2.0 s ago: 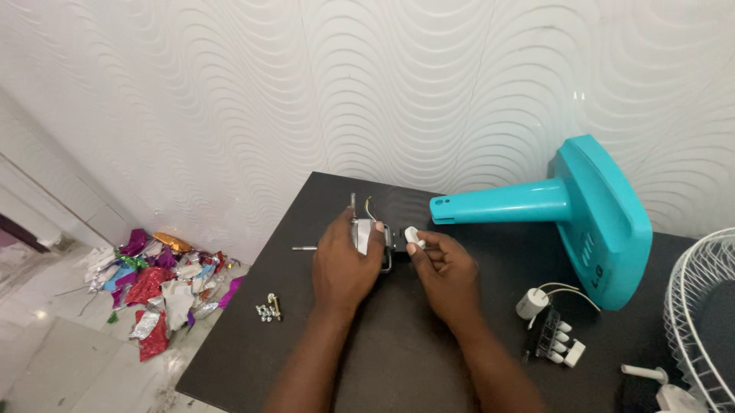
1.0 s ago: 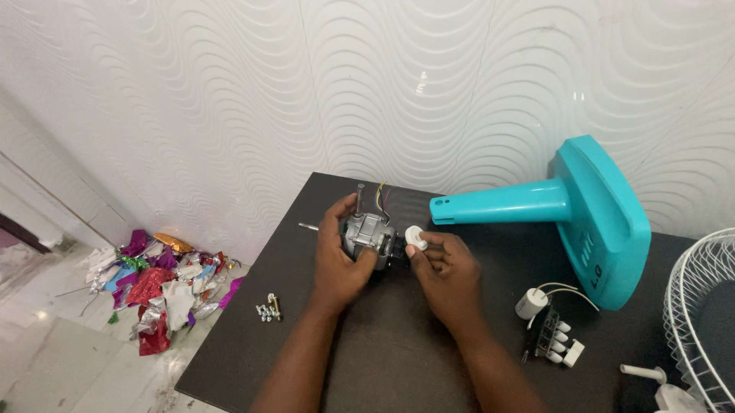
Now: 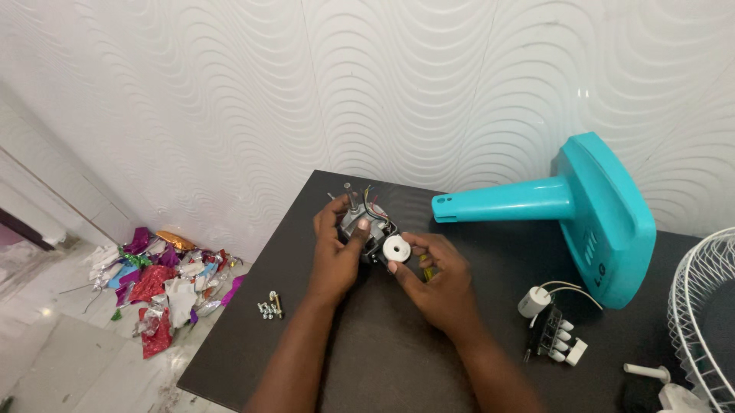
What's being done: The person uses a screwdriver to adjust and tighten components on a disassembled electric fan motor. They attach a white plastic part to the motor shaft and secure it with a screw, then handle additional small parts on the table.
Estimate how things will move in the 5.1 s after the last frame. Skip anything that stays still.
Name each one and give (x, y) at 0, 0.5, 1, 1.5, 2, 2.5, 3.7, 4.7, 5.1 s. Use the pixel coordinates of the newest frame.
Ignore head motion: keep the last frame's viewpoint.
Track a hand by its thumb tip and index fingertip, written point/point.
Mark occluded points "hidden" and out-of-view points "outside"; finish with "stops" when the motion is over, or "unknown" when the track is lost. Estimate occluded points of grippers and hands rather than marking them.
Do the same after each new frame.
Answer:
round white plastic part: (396, 249) (390, 250) (385, 252) (385, 254) (387, 253) (385, 253) stops
left hand: (365, 221)/(351, 196) (365, 217)/(356, 194) (371, 222)/(357, 196) (376, 236)/(358, 194) (381, 236)/(362, 192) (368, 240)/(361, 193) (366, 240)/(361, 193) (361, 241)/(359, 196) (358, 241)/(352, 208)
right hand: (393, 264)/(404, 236) (386, 269)/(395, 237) (385, 273)/(388, 245) (386, 271)/(386, 239) (389, 267)/(391, 239) (397, 261)/(398, 233) (406, 254)/(406, 223) (399, 258)/(404, 225) (397, 257)/(401, 229)

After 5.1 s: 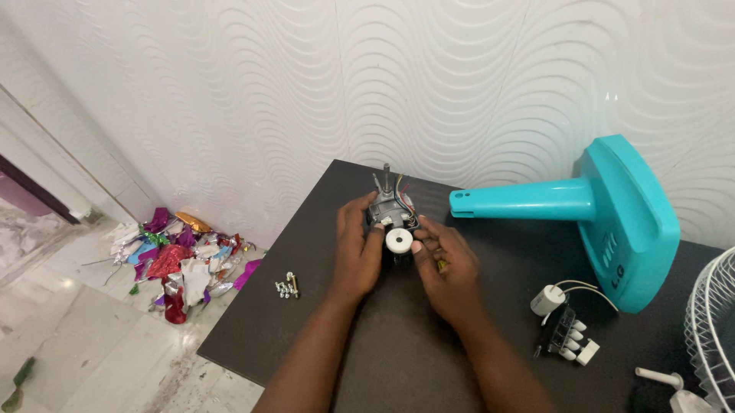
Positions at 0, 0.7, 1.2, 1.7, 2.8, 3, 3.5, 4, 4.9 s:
left hand: (377, 227)/(372, 194) (332, 240)/(338, 220) (282, 255)/(284, 248) (292, 265)/(294, 264) (292, 268)/(289, 261) (292, 269)/(291, 260) (294, 267)/(289, 262) (296, 250)/(299, 248) (374, 264)/(381, 261)
right hand: (415, 245)/(420, 217) (414, 245)/(420, 224) (416, 245)/(428, 227) (390, 271)/(394, 257) (391, 269)/(393, 260) (391, 268)/(393, 260) (391, 269)/(393, 261) (391, 269)/(393, 260) (383, 276)/(390, 264)

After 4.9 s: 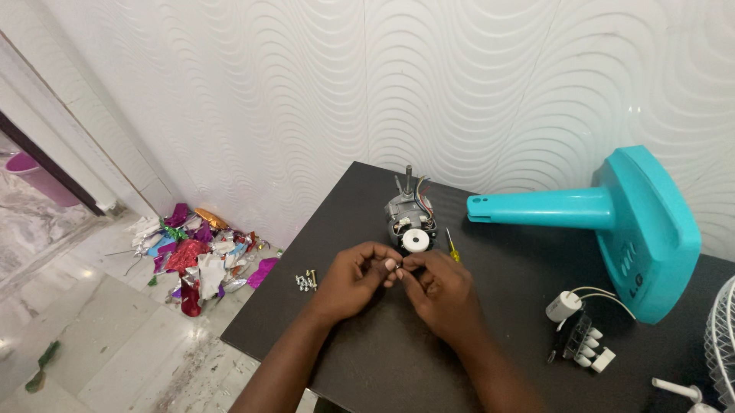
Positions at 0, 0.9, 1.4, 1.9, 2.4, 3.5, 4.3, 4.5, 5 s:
small metal screw: (399, 267) (415, 253) (412, 251) (416, 246) (420, 244) (427, 238) stops
left hand: (392, 262)/(399, 259) (410, 250)/(418, 246) (409, 248)/(411, 244) (409, 241)/(414, 240) (415, 246)/(422, 238) (431, 260)/(417, 224) (433, 266)/(422, 233) stops
right hand: (402, 274)/(409, 262) (414, 258)/(423, 248) (416, 257)/(424, 246) (416, 255)/(426, 241) (425, 248)/(430, 239) (432, 241)/(438, 234) stops

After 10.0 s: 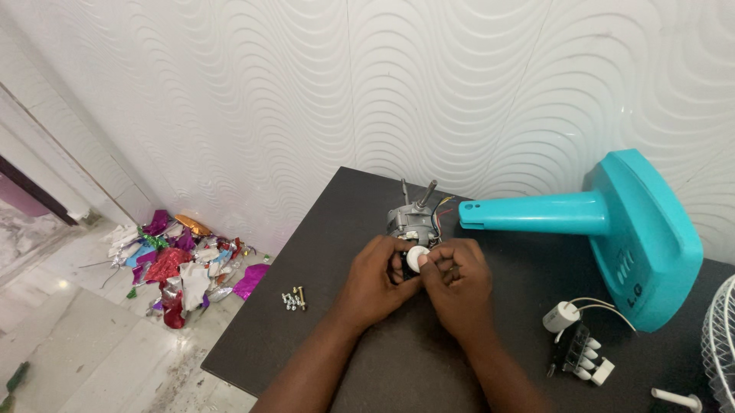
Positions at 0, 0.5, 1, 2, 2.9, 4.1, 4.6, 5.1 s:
small metal screw: hidden (422, 258) (420, 258) (412, 251) (409, 249) (407, 249) (421, 261) (421, 263)
yellow-handled screwdriver: hidden hidden hidden hidden (451, 268) (463, 243) (466, 243) (456, 239)
left hand: (421, 278)/(410, 248) (422, 278)/(412, 247) (421, 277)/(409, 249) (424, 267)/(406, 245) (425, 273)/(402, 239) (420, 279)/(407, 234) (430, 287)/(418, 247) (430, 289)/(421, 247)
right hand: (422, 259)/(429, 257) (425, 261)/(429, 254) (428, 263)/(428, 255) (445, 259)/(444, 247) (461, 251)/(447, 238) (444, 249)/(442, 238) (447, 248)/(446, 237) (442, 248)/(437, 229)

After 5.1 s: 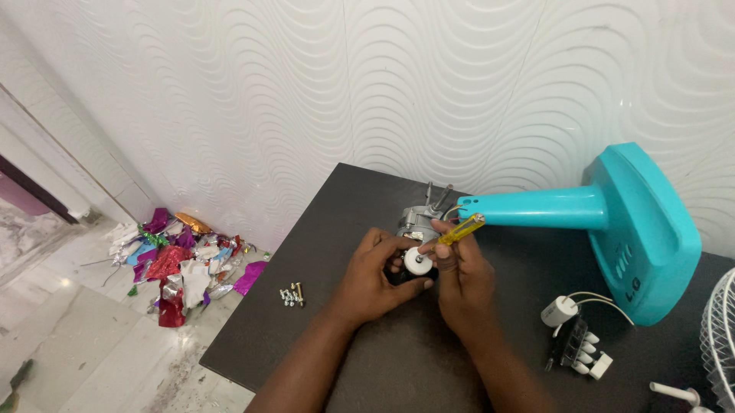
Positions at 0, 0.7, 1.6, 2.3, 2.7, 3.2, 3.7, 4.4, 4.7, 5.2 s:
gray metal fan motor: (419, 229) (421, 229) (413, 224) (396, 213) (406, 220) (399, 216) stops
round white plastic part: (418, 262) (416, 257) (389, 234) (374, 224) (388, 238) (377, 232) (377, 232) (379, 233) stops
small metal screw: (419, 259) (419, 255) (389, 232) (376, 223) (390, 239) (380, 232) (381, 233) (382, 235) stops
yellow-handled screwdriver: (454, 234) (466, 241) (457, 244) (451, 258) (436, 259) (421, 258) stops
left hand: (428, 285)/(419, 243) (426, 284)/(413, 240) (414, 258)/(388, 232) (389, 245)/(370, 215) (388, 253)/(381, 214) (378, 242)/(371, 208) (385, 238)/(373, 207) (382, 242)/(374, 208) stops
right hand: (440, 243)/(434, 224) (444, 242)/(444, 238) (437, 244)/(439, 235) (432, 253)/(426, 237) (422, 255)/(429, 248) (418, 261)/(423, 254) (412, 264)/(418, 252) (411, 262)/(416, 249) (411, 265)/(415, 250) (411, 262)/(427, 250)

